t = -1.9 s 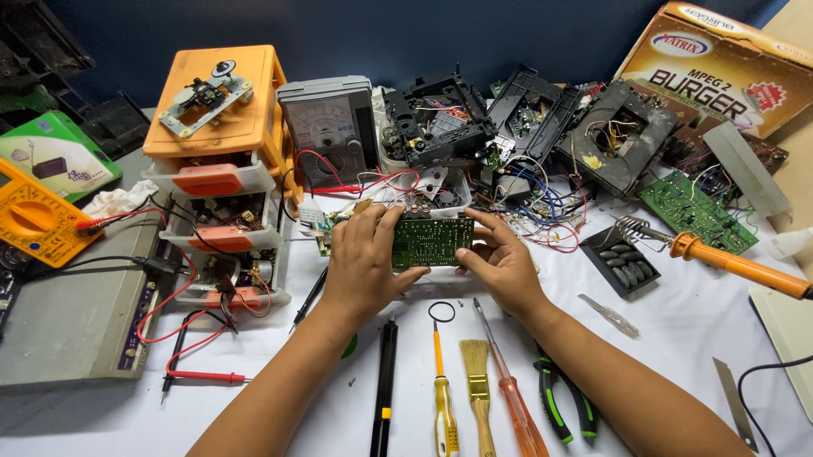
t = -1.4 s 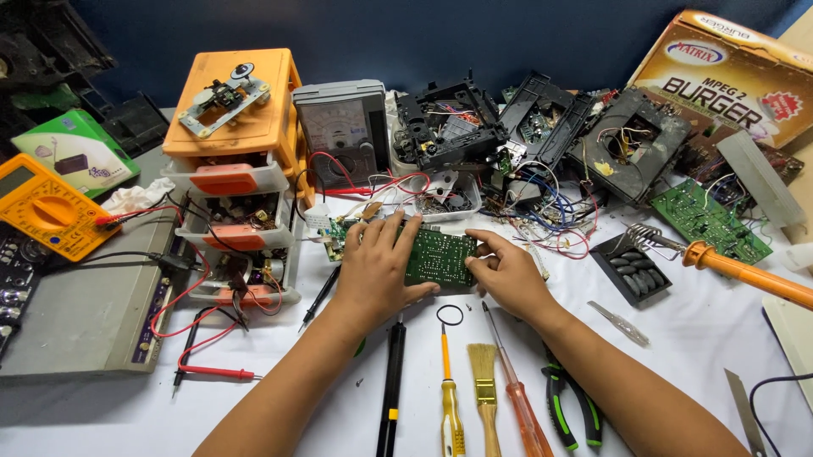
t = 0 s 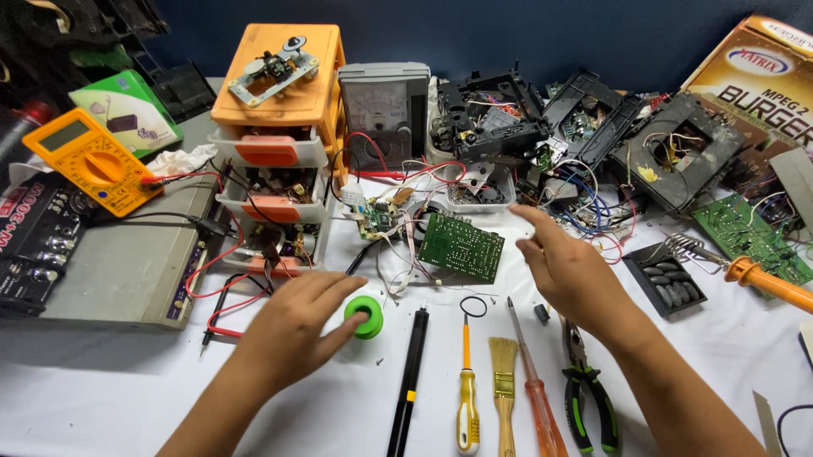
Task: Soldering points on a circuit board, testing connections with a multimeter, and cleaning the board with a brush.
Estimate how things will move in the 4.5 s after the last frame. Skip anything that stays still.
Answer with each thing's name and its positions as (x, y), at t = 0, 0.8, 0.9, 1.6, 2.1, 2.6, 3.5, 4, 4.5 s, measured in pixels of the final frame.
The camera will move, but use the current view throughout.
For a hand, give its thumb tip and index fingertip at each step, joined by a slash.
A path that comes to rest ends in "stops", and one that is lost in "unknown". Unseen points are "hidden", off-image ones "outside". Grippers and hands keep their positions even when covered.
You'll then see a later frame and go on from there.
red multimeter probe: (379, 174) (379, 174) (372, 174) (365, 164) (435, 70) (546, 123) (534, 236) (510, 238) (533, 228)
black multimeter probe: (352, 268) (352, 265) (360, 256) (327, 268) (297, 280) (260, 280) (432, 195) (446, 217) (430, 205)
left hand: (362, 318)/(363, 279) (334, 283)/(341, 279) (338, 277)/(345, 280) (349, 274)/(344, 278) (283, 285)/(293, 292) (263, 264)/(280, 260) (436, 197)/(433, 181) (448, 222)/(448, 205) (434, 210)/(430, 193)
right hand: (520, 250)/(514, 221) (407, 169)/(402, 168) (390, 167)/(382, 166) (386, 169)/(388, 165) (440, 104)/(429, 101) (533, 134)/(534, 121) (523, 243)/(520, 232) (498, 244)/(495, 235) (521, 232)/(519, 224)

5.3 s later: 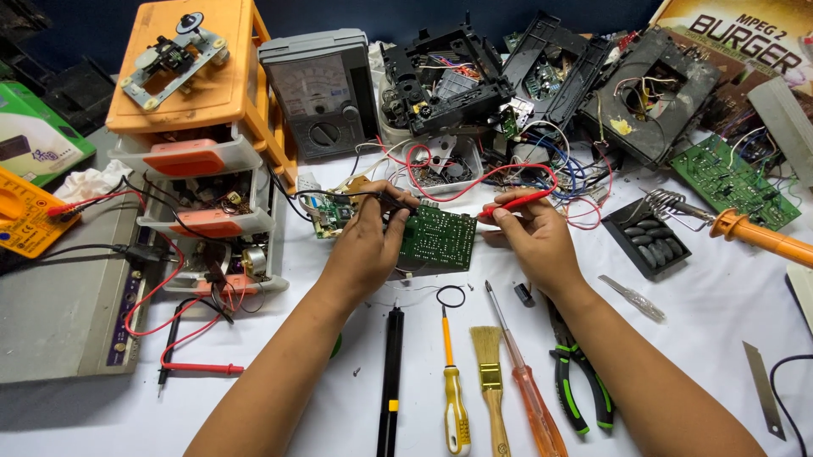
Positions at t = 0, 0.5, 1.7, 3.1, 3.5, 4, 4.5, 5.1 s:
red multimeter probe: (513, 204) (507, 209) (510, 208) (513, 208) (508, 212) (502, 216) stops
right hand: (497, 212)/(494, 202) (489, 219)/(486, 212) (497, 215)/(494, 207) (497, 216)/(497, 208) (492, 220)/(490, 211) stops

